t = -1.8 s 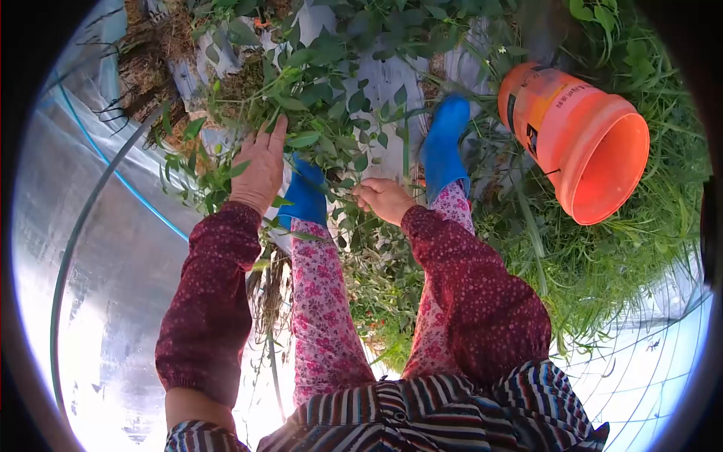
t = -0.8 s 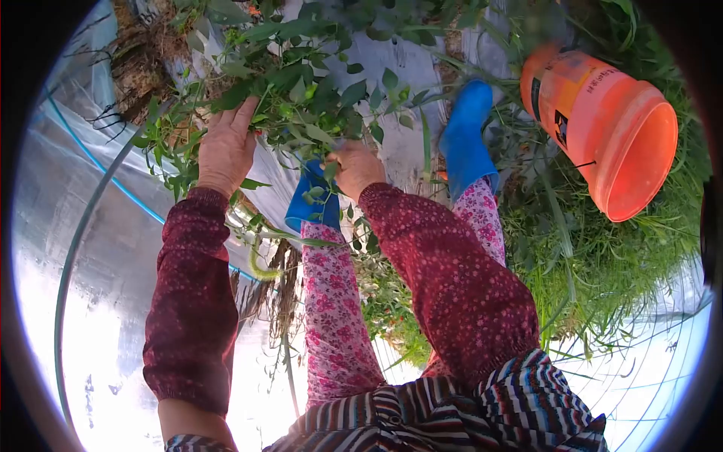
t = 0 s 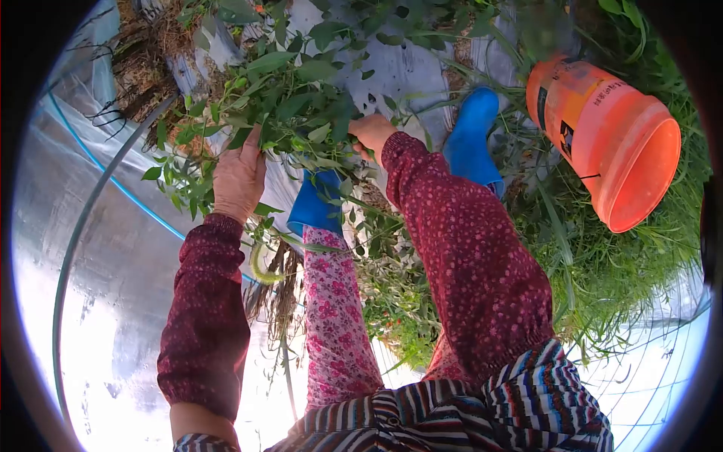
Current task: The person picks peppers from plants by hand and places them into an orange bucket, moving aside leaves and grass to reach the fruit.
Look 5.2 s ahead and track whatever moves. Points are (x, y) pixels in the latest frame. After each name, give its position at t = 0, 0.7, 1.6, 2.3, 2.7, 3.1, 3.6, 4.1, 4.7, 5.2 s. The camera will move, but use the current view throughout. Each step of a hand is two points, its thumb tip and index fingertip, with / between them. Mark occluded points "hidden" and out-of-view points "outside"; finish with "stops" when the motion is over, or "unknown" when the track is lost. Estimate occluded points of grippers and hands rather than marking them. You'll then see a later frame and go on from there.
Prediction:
small leafy pepper plant: (273, 113) (279, 116) (270, 108) (299, 140) (302, 144) (307, 122) (294, 154) (296, 158) (287, 134) (295, 118)
left hand: (259, 159)/(257, 126) (268, 163)/(262, 131) (324, 164)/(339, 130) (338, 88)/(325, 78) (375, 94)/(367, 70) (406, 176)/(419, 133) (382, 266)/(403, 235) (379, 292)/(405, 277) (322, 214)/(322, 203) (257, 144)/(266, 142)
right hand: (344, 128)/(345, 135) (336, 139)/(336, 128) (321, 203)/(315, 148) (325, 232)/(315, 184) (323, 242)/(316, 205) (358, 191)/(359, 161) (355, 215)/(331, 187) (350, 201)/(332, 186) (451, 101)/(432, 72) (454, 107)/(432, 82)

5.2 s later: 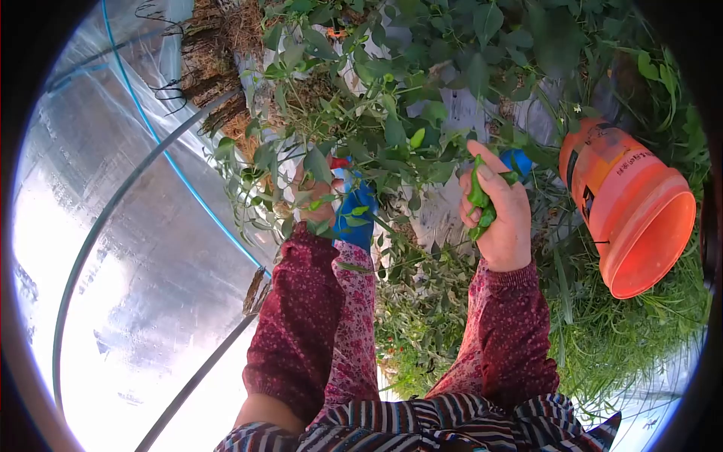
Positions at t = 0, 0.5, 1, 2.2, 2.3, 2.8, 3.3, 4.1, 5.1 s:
small leafy pepper plant: (345, 141) (345, 141) (345, 141) (368, 187) (370, 186) (352, 198) (361, 206) (369, 201) (359, 204)
handful of green peppers: (481, 200) (463, 224) (570, 249) (658, 215) hidden hidden hidden hidden hidden
red pepper: (338, 164) (354, 259) hidden hidden hidden hidden hidden hidden hidden
left hand: (317, 161)/(324, 160) (344, 238)/(350, 234) (563, 283)/(583, 243) (380, 177)/(382, 170) (379, 177)/(382, 171) (366, 162)/(375, 163) (387, 196)/(391, 175) (381, 199)/(384, 182) (372, 193)/(371, 186)
right hand: (488, 173)/(475, 146) (469, 189)/(451, 194) (584, 233)/(579, 226) (645, 249)/(648, 234) (638, 239)/(644, 224) (390, 148)/(380, 128) (422, 244)/(421, 242) (388, 235)/(398, 233) (410, 186)/(406, 183)

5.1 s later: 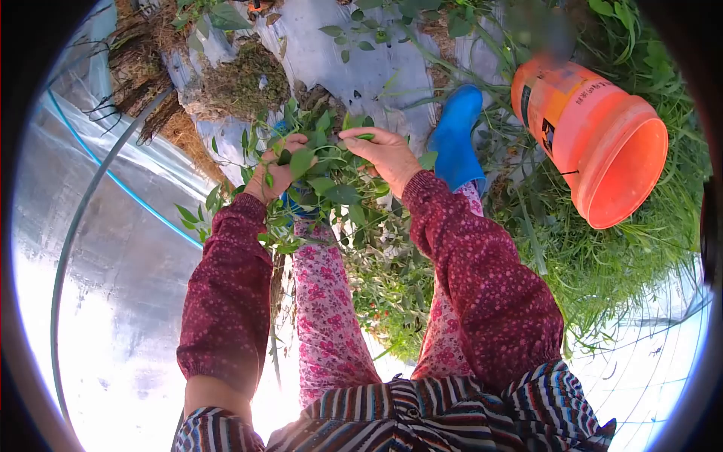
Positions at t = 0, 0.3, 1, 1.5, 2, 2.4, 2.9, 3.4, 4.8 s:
small leafy pepper plant: (305, 175) (311, 174) (311, 164) (303, 181) (274, 167) hidden hidden hidden hidden
handful of green peppers: (364, 138) (409, 139) (436, 195) (627, 184) hidden hidden hidden hidden hidden
left hand: (311, 160)/(308, 152) (307, 155)/(306, 147) (286, 141)/(290, 137) (288, 178)/(287, 141) (265, 199)/(263, 190) (250, 112)/(269, 97) (375, 30)/(373, 21) (391, 29)/(397, 20) unknown
right hand: (346, 143)/(343, 142) (423, 110)/(412, 114) (427, 197)/(421, 192) (631, 199)/(632, 184) (631, 227)/(632, 204) (527, 144)/(515, 113) (462, 91)/(446, 78) (402, 27)/(400, 48) outside

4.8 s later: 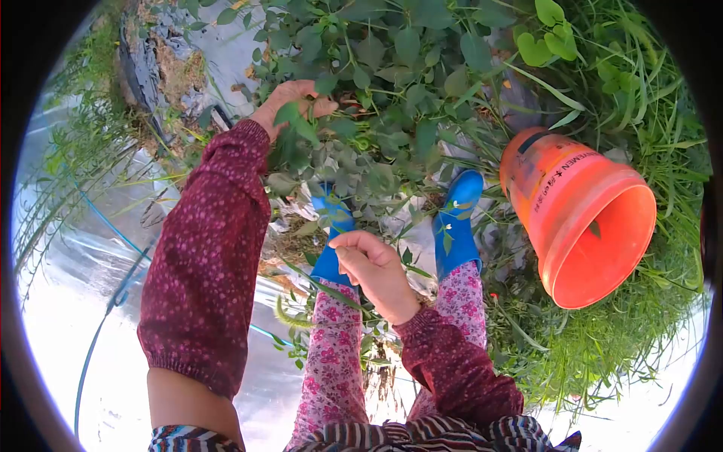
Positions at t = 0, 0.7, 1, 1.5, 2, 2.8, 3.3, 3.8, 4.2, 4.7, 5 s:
large bushy pepper plant: (367, 96) (367, 96) (367, 96) (367, 96) (382, 107) (366, 113) (371, 118) (378, 126) (369, 117) (361, 121) (365, 113)
handful of green peppers: hidden (288, 144) (320, 222) (377, 260) (375, 270) hidden hidden hidden hidden hidden (384, 218)
left hand: (325, 103)/(324, 97) (293, 115)/(296, 128) (321, 218)/(314, 207) (384, 131)/(372, 126) (334, 106)/(343, 110) (352, 119)/(358, 136) (372, 134)/(371, 140) (330, 158)/(343, 145) (317, 211)/(323, 200) (317, 253)/(332, 235) (297, 133)/(305, 129)
right hand: (340, 251)/(332, 248) (348, 233)/(337, 231) (370, 219)/(359, 213) (394, 223)/(383, 218) (374, 240)/(361, 235) (358, 177)/(368, 155) (367, 182)/(366, 184) (339, 214)/(336, 213) (335, 202)/(331, 197) (348, 186)/(341, 188) (388, 168)/(378, 178)

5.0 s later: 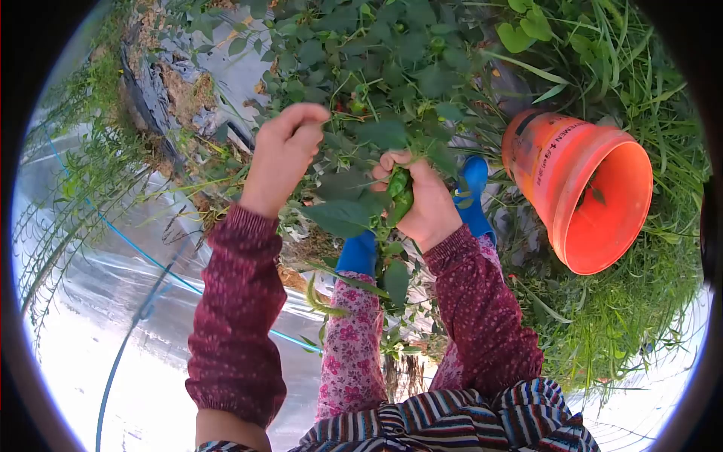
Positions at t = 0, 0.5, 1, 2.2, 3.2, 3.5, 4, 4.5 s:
large bushy pepper plant: (373, 107) (385, 113) (372, 82) (353, 38) (356, 69) (354, 76) (353, 77) (346, 90)
handful of green peppers: (399, 194) (402, 207) (427, 183) (259, 167) hidden hidden hidden (587, 210)
green pepper: hidden hidden (328, 182) (384, 111) (358, 139) (360, 144) (354, 148) (315, 131)
left hand: (318, 128)/(324, 125) (365, 100)/(351, 113) (330, 150)/(339, 154) (400, 74)/(390, 86) (377, 115)/(379, 120) (366, 121)/(377, 123) (369, 126)/(372, 121) (341, 96)/(344, 103)
right hand: (397, 151)/(390, 161) (416, 144)/(413, 163) (474, 117)/(467, 128) (244, 135)/(253, 127) (397, 138)/(401, 126) (394, 129)/(402, 121) (400, 142)/(401, 143) (593, 193)/(588, 168)

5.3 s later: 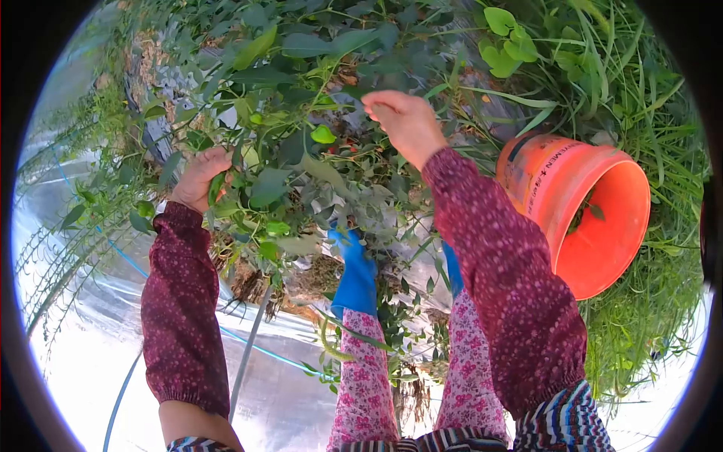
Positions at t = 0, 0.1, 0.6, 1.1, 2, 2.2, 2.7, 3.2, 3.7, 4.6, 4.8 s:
large bushy pepper plant: (271, 119) (273, 119) (277, 128) (300, 138) (297, 151) (345, 163) (345, 163) (345, 163) (417, 229) (422, 243) (425, 242)
left hand: (227, 158)/(233, 159) (228, 161)/(231, 163) (242, 208)/(247, 201) (230, 183)/(253, 186) (237, 124)/(246, 122) (254, 179)/(255, 179) (383, 270)/(383, 262) (443, 297)/(435, 282) (402, 258)/(403, 259) (372, 287)/(375, 280) (374, 330)/(380, 321)
right hand: (375, 109)/(368, 103) (347, 93)/(342, 87) (290, 151)/(293, 140) (359, 131)/(352, 125) (384, 209)/(395, 204) (388, 255)/(397, 247) (441, 276)/(444, 270) (456, 260)/(469, 250) (457, 247)/(454, 247) (465, 239)/(461, 241) (463, 242)/(460, 244)

